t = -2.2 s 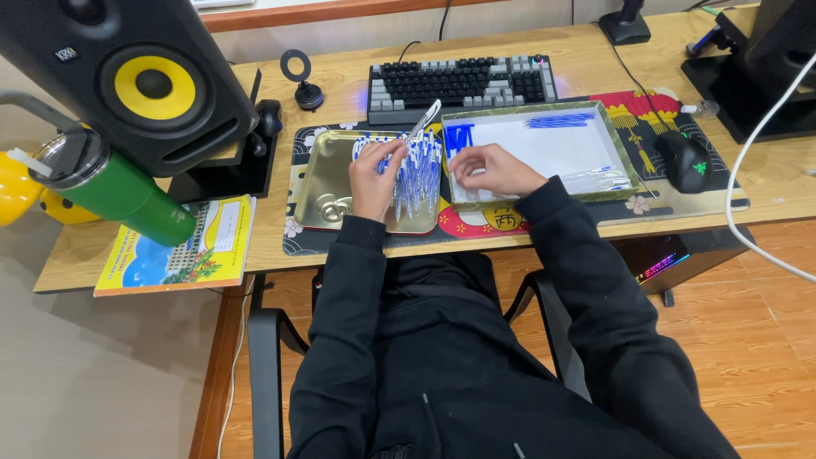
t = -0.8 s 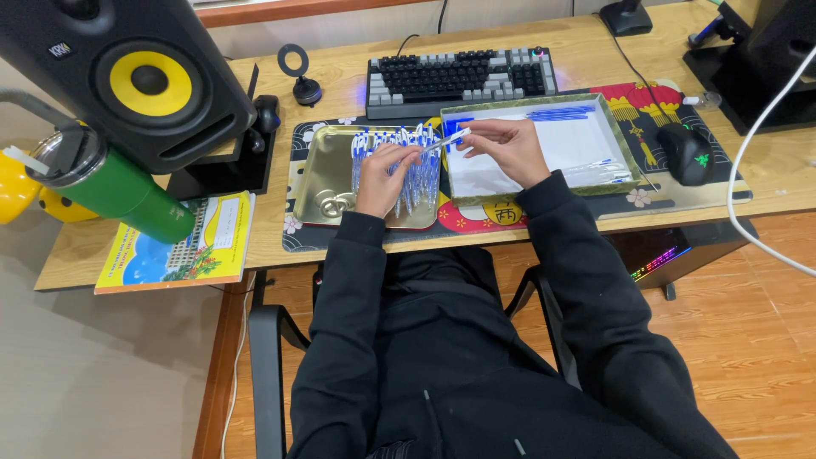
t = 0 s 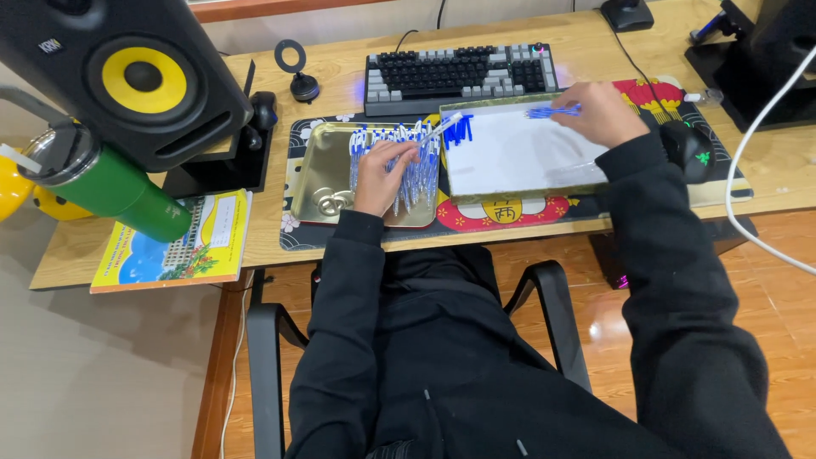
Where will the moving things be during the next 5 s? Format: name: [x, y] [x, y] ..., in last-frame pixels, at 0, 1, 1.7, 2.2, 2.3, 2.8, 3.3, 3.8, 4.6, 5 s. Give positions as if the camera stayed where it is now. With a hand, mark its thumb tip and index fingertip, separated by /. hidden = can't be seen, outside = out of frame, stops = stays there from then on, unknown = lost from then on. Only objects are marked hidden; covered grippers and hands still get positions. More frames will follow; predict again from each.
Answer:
thin blue ink refill: hidden hidden [560, 98] [545, 101] [530, 103] [483, 120] [442, 144] hidden hidden hidden
right hand: [551, 118]/[553, 106] [565, 131]/[570, 127] [569, 102]/[577, 105] [557, 97]/[554, 96] [554, 93]/[547, 96] [510, 110]/[508, 109] [474, 135]/[462, 120] [485, 157]/[478, 152] [546, 176]/[548, 166] [559, 175]/[557, 166]

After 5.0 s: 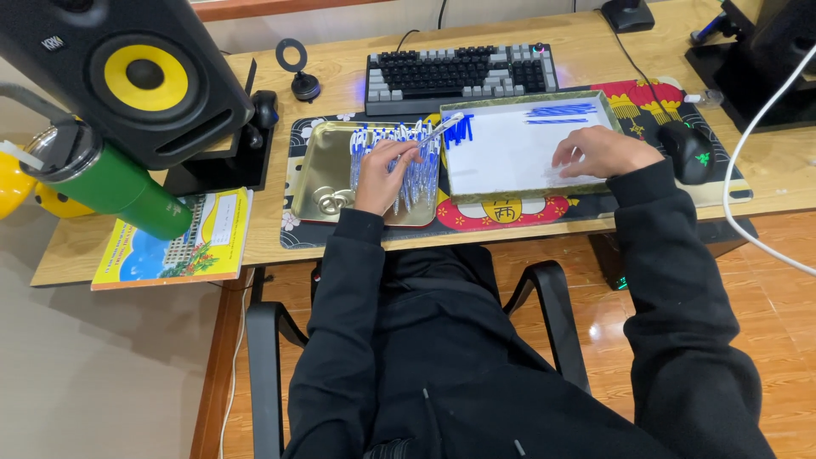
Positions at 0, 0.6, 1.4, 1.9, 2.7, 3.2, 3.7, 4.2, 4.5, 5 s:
small blue pen plunger: hidden hidden hidden [467, 128] [457, 101] [467, 105] [470, 111] [476, 110] [471, 115] [471, 118]
left hand: [414, 148]/[420, 144] [414, 148]/[420, 144] [415, 151]/[419, 145] [413, 151]/[416, 142] [404, 145]/[407, 146] [404, 147]/[407, 142] [404, 147]/[412, 141] [416, 156]/[426, 162] [415, 152]/[428, 162] [416, 154]/[429, 156]
right hand: [559, 175]/[558, 166] [557, 174]/[558, 160] [486, 152]/[487, 131] [470, 139]/[463, 125] [464, 105]/[458, 98] [468, 108]/[462, 103] [466, 109]/[461, 113] [472, 106]/[460, 117] [464, 118]/[451, 114] [478, 104]/[450, 110]

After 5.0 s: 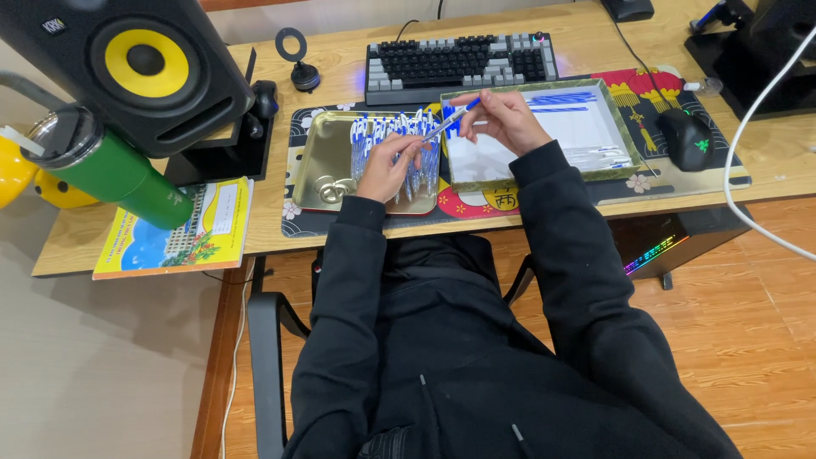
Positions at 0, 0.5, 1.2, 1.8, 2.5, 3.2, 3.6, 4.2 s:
clear pen barrel with white clip: [436, 131] [431, 128] [438, 138] [376, 118] hidden hidden hidden hidden
clear pen barrel with white clip: hidden hidden hidden hidden hidden [596, 146] [488, 161] [470, 165]
left hand: [418, 142]/[431, 143] [413, 137]/[420, 133] [421, 144]/[432, 139] [381, 131]/[380, 126] [388, 133]/[390, 138] [381, 131]/[398, 134] stops
right hand: [480, 91]/[452, 97] [463, 106]/[446, 104] [447, 142]/[438, 131] [452, 115]/[446, 115] [567, 155]/[563, 144] [568, 130]/[566, 145] [468, 172]/[460, 172] [454, 180]/[457, 181]

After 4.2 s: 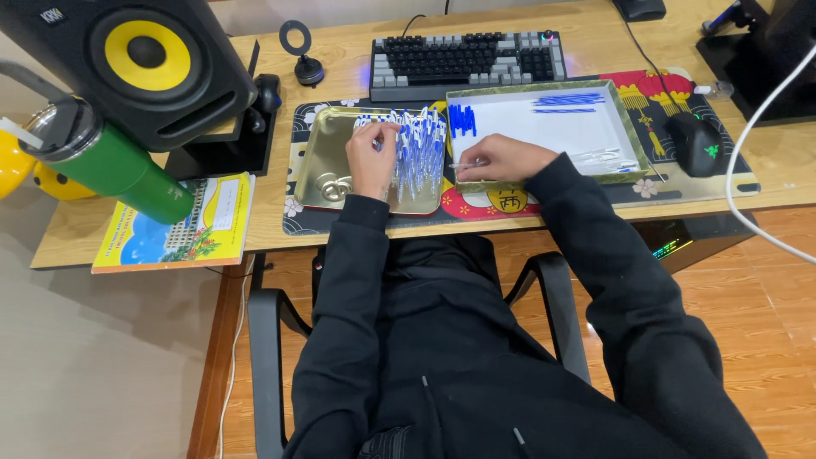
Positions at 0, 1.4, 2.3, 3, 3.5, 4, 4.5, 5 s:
clear pen barrel with white clip: [474, 164] [504, 150] [449, 125] [440, 120] [442, 123] [444, 125] [444, 128] [431, 111]
left hand: [388, 126]/[401, 131] [412, 129]/[425, 128] [415, 132]/[417, 121] [410, 130]/[412, 119] [410, 133]/[412, 122] [419, 139]/[419, 129] [422, 142]/[424, 131] [409, 132]/[414, 123]
right hand: [457, 179]/[460, 181] [485, 161]/[483, 159] [463, 124]/[457, 120] [481, 112]/[471, 104] [478, 116]/[470, 109] [478, 116]/[465, 107] [479, 114]/[460, 109] [491, 106]/[478, 109]

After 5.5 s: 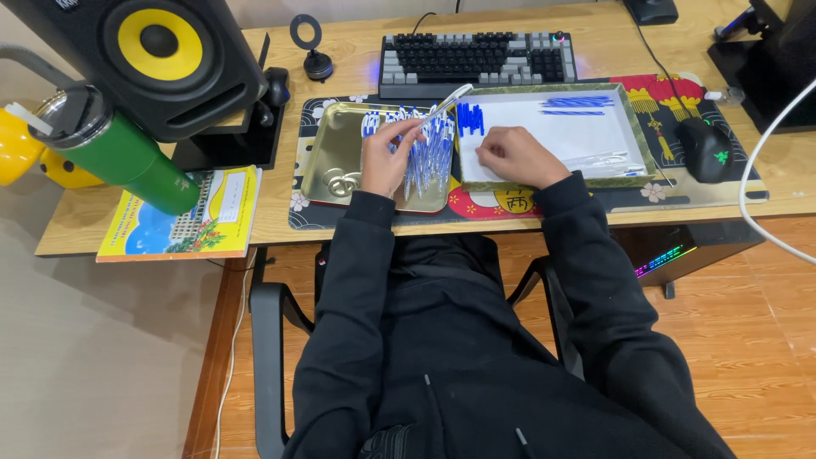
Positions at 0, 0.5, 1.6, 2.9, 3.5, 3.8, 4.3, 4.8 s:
clear pen barrel with white clip: [440, 108] [437, 109] [400, 85] [402, 85] [394, 84] [410, 91] [440, 114] [446, 122]
thin blue ink refill: hidden hidden hidden hidden hidden [570, 98] [540, 92] [524, 102]
left hand: [416, 129]/[423, 120] [416, 130]/[422, 120] [406, 119]/[410, 120] [407, 121]/[415, 121] [400, 119]/[413, 121] [411, 123]/[414, 121] [419, 134]/[425, 127] [423, 137]/[428, 127]
right hand: [476, 151]/[479, 158] [469, 158]/[470, 175] [494, 124]/[494, 122] [571, 106]/[574, 109] [569, 106]/[574, 103] [569, 92]/[575, 92] [541, 91]/[537, 92] [525, 95]/[520, 101]

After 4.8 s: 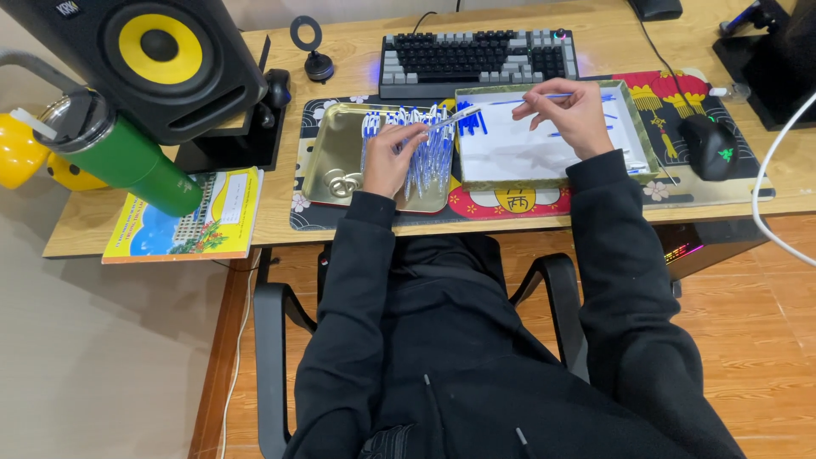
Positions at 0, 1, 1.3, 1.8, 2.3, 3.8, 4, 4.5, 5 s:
thin blue ink refill: [525, 101] [511, 122] [456, 121] hidden hidden hidden hidden hidden hidden
small blue pen plunger: hidden hidden hidden hidden hidden [476, 104] [480, 95] [466, 76] [486, 67]
right hand: [526, 94]/[521, 100] [501, 121]/[499, 122] [468, 145]/[460, 111] [479, 138]/[486, 128] [482, 126]/[488, 125] [472, 112]/[480, 117] [484, 102]/[485, 106] [480, 75]/[477, 72] [490, 69]/[481, 66]

